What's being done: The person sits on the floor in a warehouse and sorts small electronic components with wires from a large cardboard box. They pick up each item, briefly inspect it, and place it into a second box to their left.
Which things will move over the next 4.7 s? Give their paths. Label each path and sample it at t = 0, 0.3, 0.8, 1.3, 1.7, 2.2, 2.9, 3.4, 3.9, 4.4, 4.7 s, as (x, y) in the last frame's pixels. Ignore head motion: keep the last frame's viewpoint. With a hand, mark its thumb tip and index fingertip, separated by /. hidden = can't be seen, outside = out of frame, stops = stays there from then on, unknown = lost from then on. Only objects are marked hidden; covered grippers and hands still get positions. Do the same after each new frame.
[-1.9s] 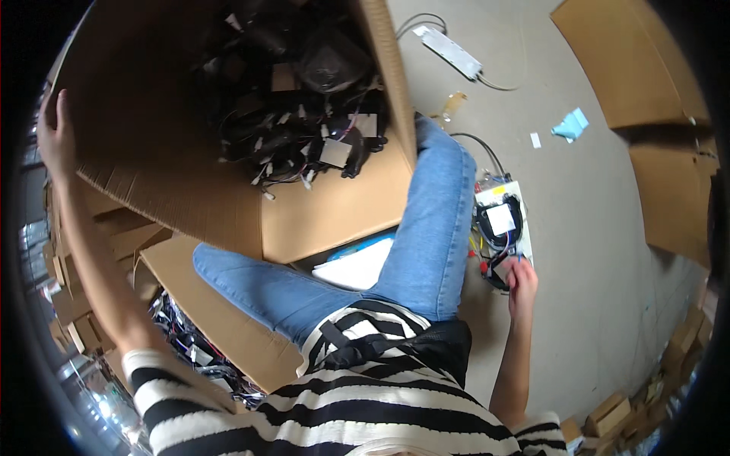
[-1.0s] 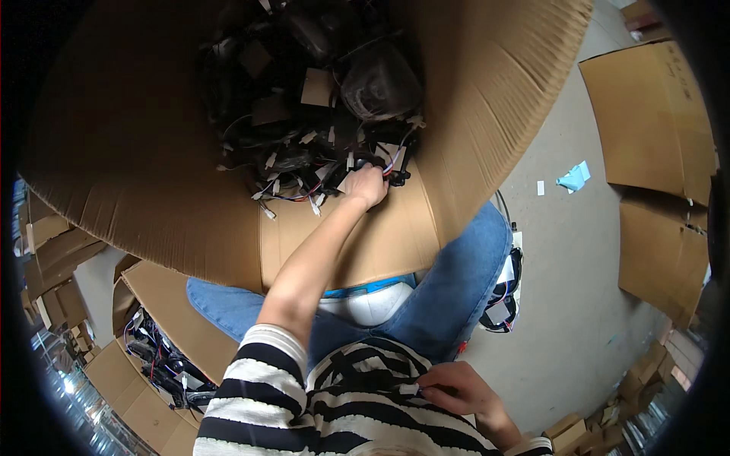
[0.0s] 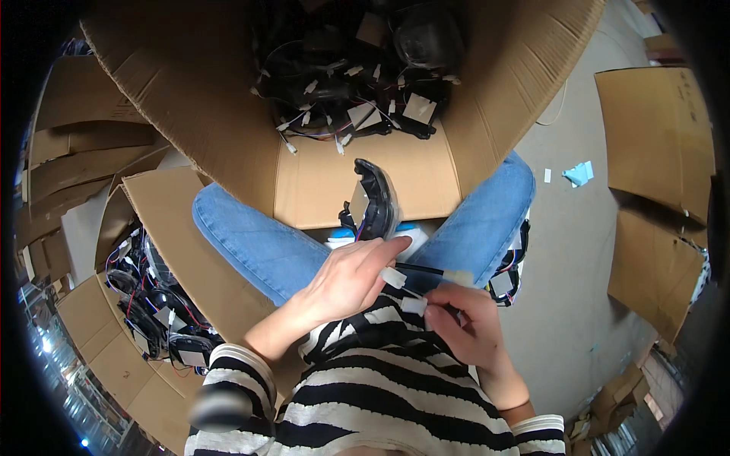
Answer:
white test connector with wire: (414, 306) (416, 287) (442, 303) (449, 305) (429, 309) (475, 282) hidden hidden hidden hidden hidden
black headlight with wires: (372, 205) (354, 216) (363, 208) (362, 222) (362, 230) (302, 266) (159, 262) stops
left hand: (384, 266)/(401, 239) (378, 271)/(400, 243) (374, 256)/(387, 245) (366, 285)/(371, 292) (360, 301)/(357, 308) (200, 371)/(218, 355) (195, 293)/(175, 275) (256, 273)/(246, 259) (330, 277)/(316, 267) (355, 278)/(343, 269) (346, 280)/(337, 265)
right hand: (427, 310)/(427, 307) (427, 297)/(430, 295) (456, 300)/(455, 298) (463, 306)/(464, 302) (448, 310)/(450, 312) (487, 291)/(485, 285) (407, 270)/(409, 270) (412, 270)/(411, 270) (423, 273)/(423, 272) stops

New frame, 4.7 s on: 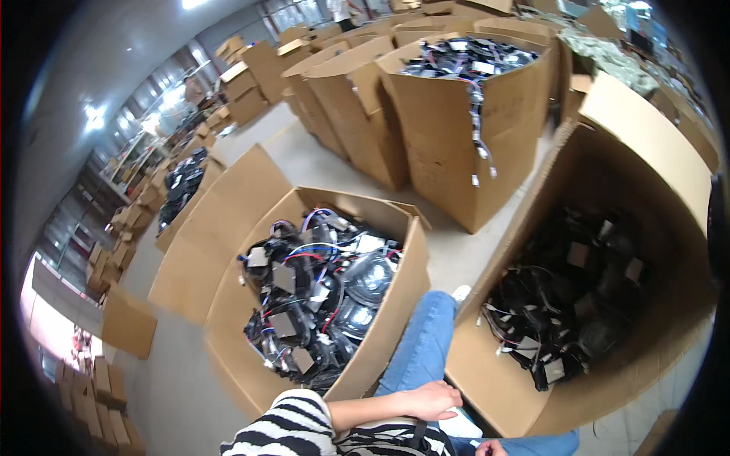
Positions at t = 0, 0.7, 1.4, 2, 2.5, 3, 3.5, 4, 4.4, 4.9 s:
white test connector with wire: hidden (466, 443) (467, 442) (472, 439) (472, 439) (474, 455) (478, 454) (496, 447) (489, 452) (483, 446)
black headlight with wires: hidden hidden (599, 300) (552, 288) (542, 299) (510, 361) (486, 373) (488, 396) (473, 415) (467, 416)
left hand: (453, 415)/(457, 404) outside outside (545, 268)/(545, 266) (547, 280)/(546, 287) (517, 331)/(514, 340) (496, 391)/(517, 385) (473, 448)/(461, 447) outside/(427, 448) (456, 455)/(429, 442)
right hand: (483, 447)/(483, 447) (471, 449)/(473, 449) (472, 448)/(474, 448) (476, 444)/(477, 443) (477, 445)/(479, 443) outside outside (504, 453)/(509, 446) (499, 455)/(501, 451) (492, 450)/(497, 445)

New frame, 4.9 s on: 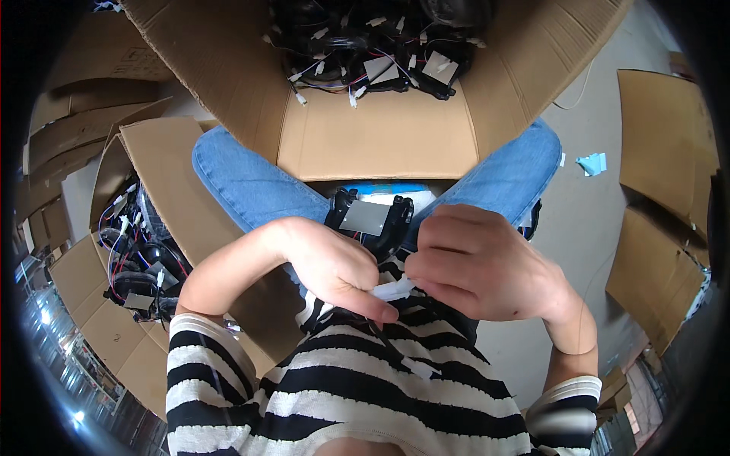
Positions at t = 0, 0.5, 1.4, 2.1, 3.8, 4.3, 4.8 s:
white test connector with wire: (403, 286) (401, 230) (449, 258) (444, 269) (447, 230) (428, 247) (427, 247)
black headlight with wires: (367, 222) (369, 185) (358, 169) (337, 174) (180, 297) stops
left hand: (385, 317)/(349, 309) (394, 265)/(397, 291) (369, 239)/(378, 231) (363, 245)/(373, 230) unknown
right hand: (426, 274)/(423, 269) (427, 226)/(427, 222) (463, 261)/(467, 258) (461, 271)/(464, 270) (456, 230)/(461, 234) (441, 249)/(442, 247) (443, 249)/(441, 246)

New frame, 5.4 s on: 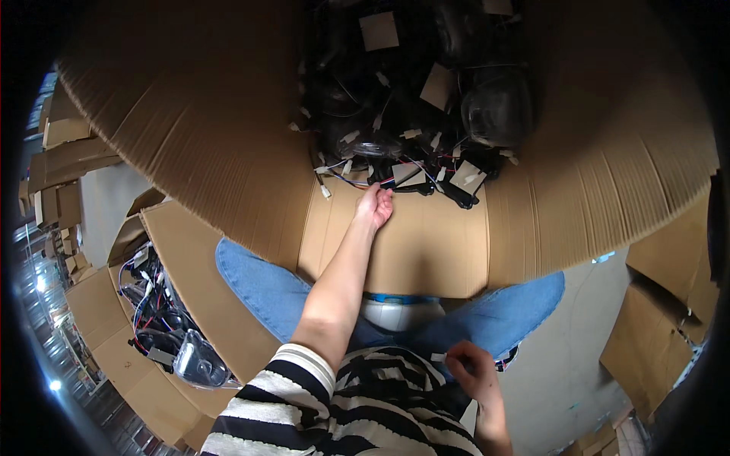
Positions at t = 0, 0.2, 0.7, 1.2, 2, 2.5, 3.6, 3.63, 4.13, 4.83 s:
white test connector with wire: (438, 357) (435, 354) (428, 360) (424, 382) (424, 425) (415, 429) (474, 411) (477, 412) (457, 418) (456, 402)
black headlight with wires: (408, 176) (406, 176) (396, 189) (367, 282) (395, 350) (389, 351) (389, 335) (388, 335) (379, 328) (379, 332)
left hand: (376, 181)/(382, 187) (377, 175)/(381, 180) (383, 183)/(391, 188) (379, 291)/(389, 257) (394, 434)/(392, 438) (399, 439)/(391, 442) (398, 415)/(406, 413) (396, 411)/(405, 409) (380, 391)/(381, 397) (387, 389)/(380, 397)
right hand: (447, 361)/(447, 359) (445, 357)/(446, 355) (438, 363)/(439, 360) (434, 385)/(435, 381) (434, 423)/(437, 422) (432, 428)/(435, 428) (473, 412)/(472, 411) (476, 414)/(475, 413) (466, 418)/(467, 418) (465, 406)/(465, 406)

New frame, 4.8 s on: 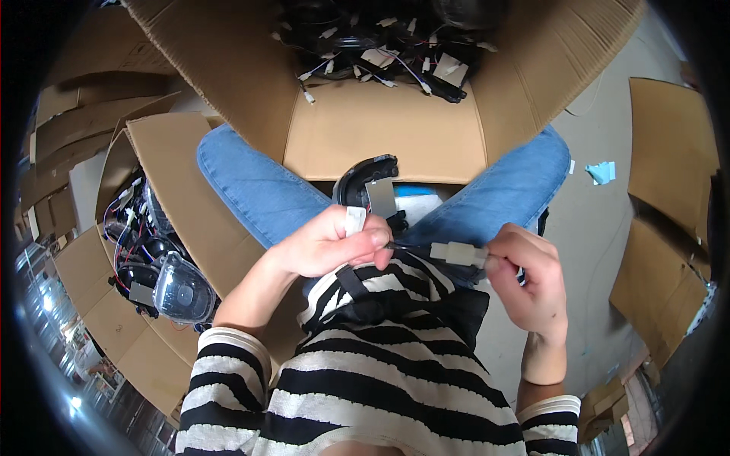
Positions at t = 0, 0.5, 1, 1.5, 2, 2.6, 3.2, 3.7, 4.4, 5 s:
white test connector with wire: (478, 258) (489, 245) (472, 233) (468, 222) (453, 208) (456, 206) (438, 216) (443, 219) (457, 212) hidden
black headlight with wires: (370, 194) (122, 247) (132, 279) (135, 201) stops
open cardboard box with flaps: (154, 251) (154, 251) (154, 251) (154, 251) (170, 246) (166, 257) (192, 259) (196, 261) (183, 265) (156, 258)
right hand: (490, 264)/(491, 260) (494, 250)/(495, 257) (481, 239)/(481, 247) (482, 225)/(481, 237) (465, 208)/(467, 223) (470, 208)/(471, 218) (449, 214)/(451, 215) (454, 218)/(454, 218) (464, 209)/(470, 217) (458, 227)/(455, 229)

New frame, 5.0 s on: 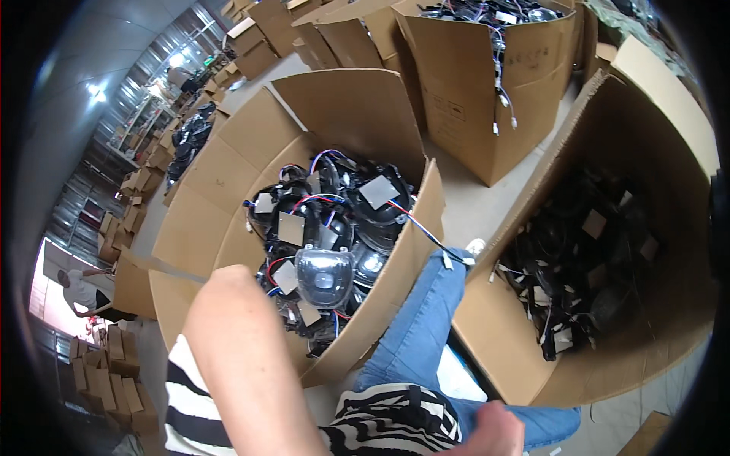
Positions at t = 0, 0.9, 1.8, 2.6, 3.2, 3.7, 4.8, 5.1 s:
white test connector with wire: hidden hidden (485, 424) (484, 421) (488, 424) (496, 426) outside (507, 454)
black headlight with wires: hidden hidden (540, 276) (540, 276) (540, 276) (539, 277) (542, 381) (546, 372)
left hand: outside/(488, 447) outside outside (481, 431)/(528, 452) (537, 335)/(546, 329) (534, 317)/(529, 314) (494, 414)/(504, 418) (493, 409)/(501, 410)
right hand: (498, 419)/(493, 420) (504, 418)/(498, 418) (490, 432)/(488, 432) (488, 430)/(486, 429) (488, 434)/(490, 431) (496, 436)/(499, 434) outside outside

